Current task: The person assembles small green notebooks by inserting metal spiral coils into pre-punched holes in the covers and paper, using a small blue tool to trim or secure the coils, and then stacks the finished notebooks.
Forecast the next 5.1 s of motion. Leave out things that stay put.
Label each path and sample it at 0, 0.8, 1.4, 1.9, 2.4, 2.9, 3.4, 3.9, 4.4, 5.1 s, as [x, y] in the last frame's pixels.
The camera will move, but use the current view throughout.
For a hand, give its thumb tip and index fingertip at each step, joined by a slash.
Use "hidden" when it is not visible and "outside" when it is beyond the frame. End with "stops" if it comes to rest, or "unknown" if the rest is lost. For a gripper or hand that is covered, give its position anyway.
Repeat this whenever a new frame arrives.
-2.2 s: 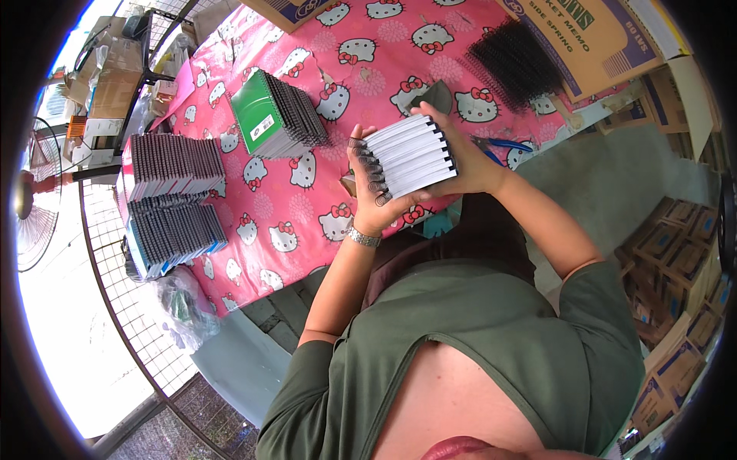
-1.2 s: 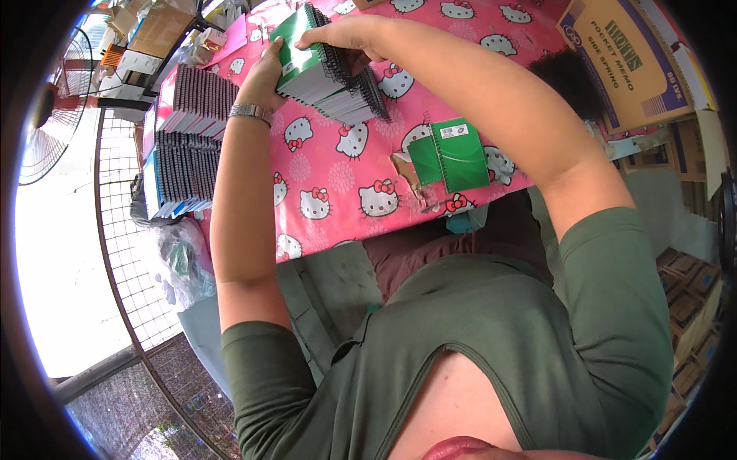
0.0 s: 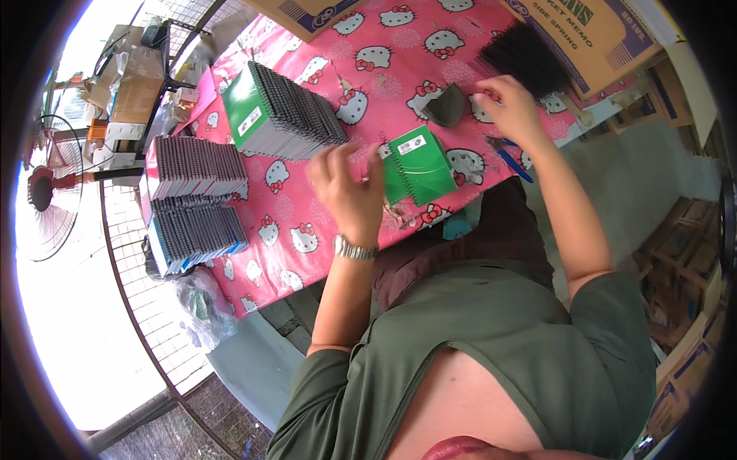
small green notebook: [423, 166] [423, 166] [336, 216] [324, 217] stops
small green notebook: hidden hidden [409, 169] [412, 161] [401, 161] [389, 163] [390, 162] [391, 167] [403, 174] [408, 172]
dark gray rubber pad: [446, 106] [446, 106] [446, 106] [446, 106] [446, 106] [446, 106] [446, 106] [438, 112] [444, 159] [431, 160]
black spiral coil: hidden hidden hidden hidden [454, 150] [449, 158] [445, 161] [454, 160] [452, 177] [448, 175]
left hand: [371, 148]/[352, 147] [333, 139]/[332, 154] [312, 215]/[310, 213] [416, 193]/[422, 178] [411, 163]/[404, 152] [414, 164]/[404, 155] [424, 166]/[420, 149] [423, 173]/[420, 158] [423, 183]/[413, 165] [420, 179]/[405, 157]
right hand: [478, 97]/[481, 86] [499, 90]/[502, 82] [498, 87]/[501, 79] [472, 124]/[457, 107] [454, 148]/[441, 140] [449, 158]/[439, 152] [453, 160]/[440, 144] [440, 124]/[434, 103] [445, 170]/[427, 158] [428, 161]/[421, 157]

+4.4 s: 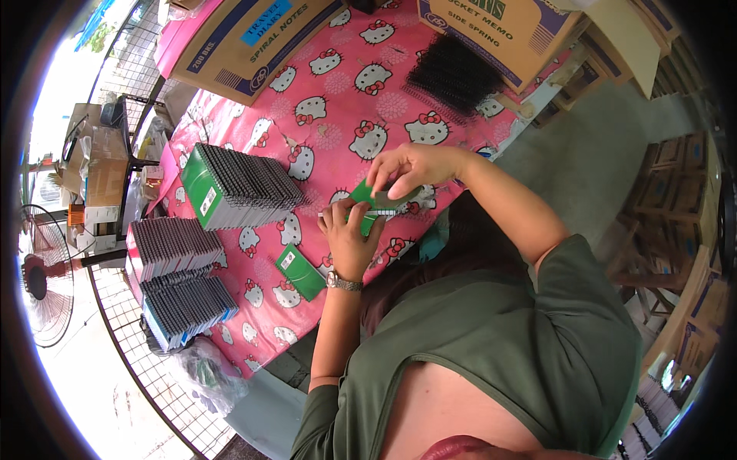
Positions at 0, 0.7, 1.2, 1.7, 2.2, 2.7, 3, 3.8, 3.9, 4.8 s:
small green notebook: [362, 215] [365, 212] [371, 212] [365, 204] [353, 194] [346, 199] [304, 273] [297, 270] stops
small green notebook: hidden hidden [356, 218] [356, 218] [356, 218] [356, 218] [356, 218] [355, 204] [355, 199] [342, 216]
dark gray rubber pad: [391, 194] [379, 199] [367, 196] [379, 147] stops
blue-handled pliers: [448, 172] [448, 172] [448, 172] [448, 172] [370, 239] [343, 275] [425, 192] [431, 179] stops
black spiral coil: [405, 208] [400, 207] [386, 211] [372, 200] [344, 187] [343, 197] [304, 269] hidden hidden hidden
left hand: [381, 219]/[367, 205] [377, 216]/[358, 200] [355, 217]/[345, 205] [344, 212]/[337, 203] [333, 219]/[328, 211] [333, 234]/[328, 222] [282, 273]/[280, 263] [377, 226]/[375, 207] [381, 226]/[379, 206] [353, 214]/[349, 199]
right hand: [395, 204]/[377, 196] [376, 201]/[371, 197] [368, 202]/[355, 200] [377, 159]/[370, 133] [400, 240]/[388, 208] [360, 255]/[351, 245] [448, 190]/[442, 170] [438, 98]/[429, 86] [424, 124]/[409, 109] [420, 168]/[407, 143]

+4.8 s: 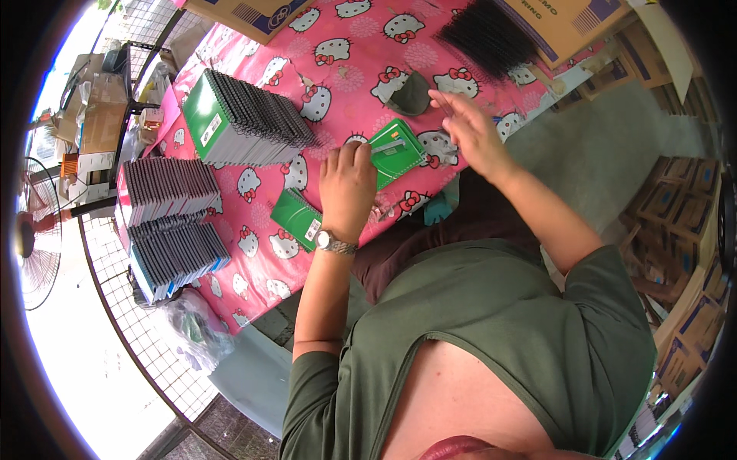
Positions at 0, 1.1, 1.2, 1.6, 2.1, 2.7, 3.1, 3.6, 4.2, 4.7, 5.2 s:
small green notebook: [368, 152] [356, 159] [357, 160] [355, 163] [366, 164] [375, 163] [374, 162] [377, 162] [369, 149] [373, 142] [344, 157]
dark gray rubber pad: [409, 94] [409, 94] [409, 94] [409, 94] [407, 139] [393, 144] [383, 142] [371, 140] [405, 100] stops
blue-handled pliers: [475, 123] [475, 123] [475, 123] [475, 123] [475, 123] [475, 123] [475, 123] [475, 123] [475, 123] [370, 190] [354, 206]
black spiral coil: [444, 118] [411, 148] [410, 151] [404, 154] [415, 160] [404, 162] [396, 161] [388, 160] [371, 136] [372, 135] [351, 148]
left hand: [367, 162]/[366, 146] [383, 159]/[378, 147] [383, 159]/[379, 146] [391, 164]/[387, 150] [383, 171]/[372, 158] [391, 170]/[369, 153] [383, 169]/[365, 152] [364, 169]/[354, 156] [349, 164]/[345, 155] [355, 172]/[350, 159] [342, 192]/[334, 180]
right hand: [447, 120]/[435, 94] [416, 147]/[395, 143] [416, 152]/[396, 143] [405, 145]/[396, 129] [414, 155]/[398, 143] [403, 150]/[384, 146] [399, 150]/[380, 145] [386, 144]/[364, 148] [445, 125]/[444, 89] [386, 193]/[375, 165] [372, 214]/[369, 197]

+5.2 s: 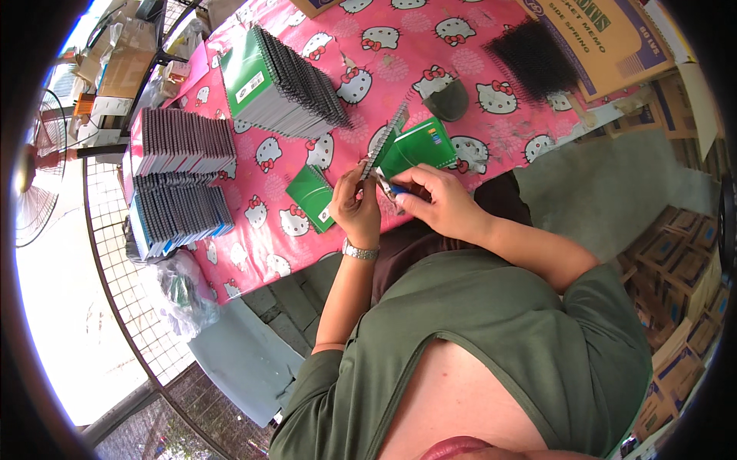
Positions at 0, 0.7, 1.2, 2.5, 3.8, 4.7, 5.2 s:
small green notebook: [383, 141] [373, 148] [306, 202] [313, 197] stops
small green notebook: [418, 148] [418, 148] [418, 148] [391, 140] [391, 150] [412, 156] [407, 156]
dark gray rubber pad: [448, 100] [448, 100] [448, 100] [448, 100] [439, 102] [427, 141] [434, 137]
blue-handled pliers: [395, 191] [390, 196] [471, 141] [512, 140] stops
black spiral coil: hidden hidden hidden hidden [445, 155] [438, 161] [431, 162]
left hand: [367, 177]/[362, 164] [358, 187]/[352, 173] [303, 232]/[296, 230] [412, 146]/[407, 135] [418, 159]/[418, 143] [417, 166]/[403, 147] [418, 169]/[400, 145]
right hand: [398, 204]/[397, 187] [396, 209]/[385, 183] [466, 152]/[469, 130] [439, 157]/[429, 129] [432, 110]/[441, 88] [438, 153]/[417, 141] [434, 145]/[417, 137]

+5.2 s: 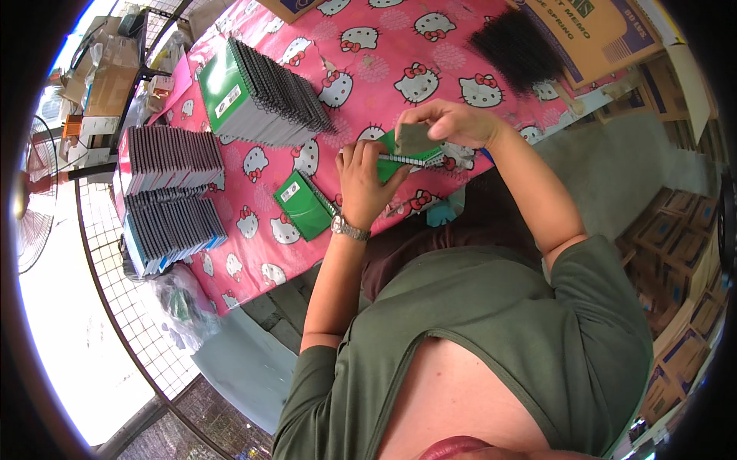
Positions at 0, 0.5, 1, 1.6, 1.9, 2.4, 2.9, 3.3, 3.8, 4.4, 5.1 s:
small green notebook: [389, 160] [388, 161] [393, 161] [391, 169] [390, 170] [385, 140] [385, 140] [387, 140] [373, 142] [300, 204] [300, 204]
small green notebook: hidden hidden [401, 155] [401, 155] [401, 155] [401, 155] [401, 155] [401, 155] [401, 155] [401, 155] [376, 144]
dark gray rubber pad: [416, 138] [398, 143] [393, 144] [378, 149] [374, 154] [436, 88] stops
blue-handled pliers: [491, 139] [491, 139] [491, 139] [491, 139] [491, 139] [491, 139] [447, 164] [377, 192] [386, 203] [499, 131] [499, 131]
black spiral coil: [416, 162] [411, 164] [405, 160] [399, 170] [399, 172] [382, 133] [385, 127] [388, 132] [378, 137] hidden hidden
left hand: [404, 170]/[384, 148] [399, 172]/[376, 145] [375, 168]/[366, 156] [376, 173]/[366, 158] [375, 172]/[364, 160] [368, 160]/[361, 157] [368, 155]/[357, 150] [365, 156]/[360, 145] [355, 171]/[353, 157] [340, 167]/[334, 157] [394, 149]/[390, 134]
right hand: [417, 145]/[399, 138] [410, 156]/[396, 142] [404, 157]/[384, 144] [394, 155]/[383, 149] [396, 156]/[376, 154] [470, 126]/[482, 87] [460, 175]/[461, 138] [397, 200]/[389, 160] [394, 197]/[378, 188] [496, 73]/[499, 58] [436, 137]/[426, 126]

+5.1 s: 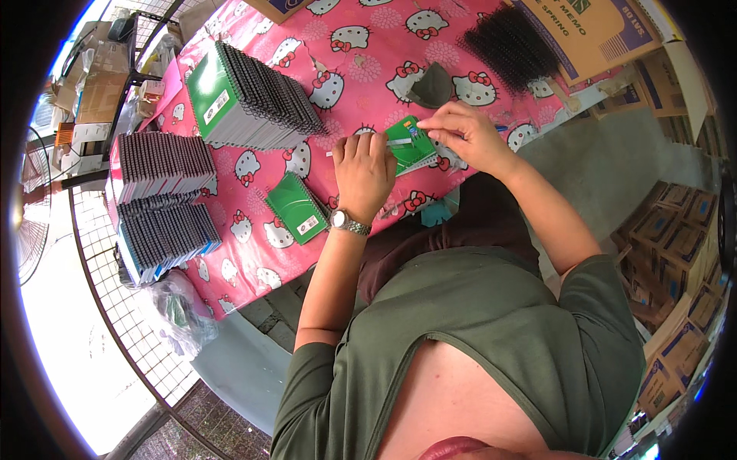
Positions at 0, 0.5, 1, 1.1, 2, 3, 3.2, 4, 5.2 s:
small green notebook: [371, 147] [371, 150] [368, 152] [369, 153] [395, 158] [395, 155] [390, 152] [383, 137] [297, 208]
dark gray rubber pad: [432, 86] [432, 86] [432, 86] [432, 86] [418, 139] [390, 135] [399, 110] [431, 92] [431, 92]
blue-handled pliers: [499, 129] [499, 129] [499, 129] [499, 129] [499, 129] [499, 129] [499, 129] [389, 180] [483, 138]
black spiral coil: [433, 133] [433, 144] [426, 147] [423, 148] [429, 163] [407, 155] [401, 150] [380, 122] hidden
left hand: [389, 150]/[385, 135] [397, 148]/[387, 137] [404, 153]/[402, 137] [404, 155]/[401, 139] [402, 165]/[388, 145] [378, 157]/[369, 144] [372, 155]/[363, 143] [355, 155]/[348, 145] [300, 228]/[285, 227]
right hand: [431, 137]/[421, 127] [433, 142]/[423, 137] [424, 151]/[414, 125] [420, 142]/[413, 118] [437, 150]/[406, 140] [411, 139]/[380, 138] [401, 127]/[389, 109] [387, 187]/[383, 154] [494, 74]/[502, 58]

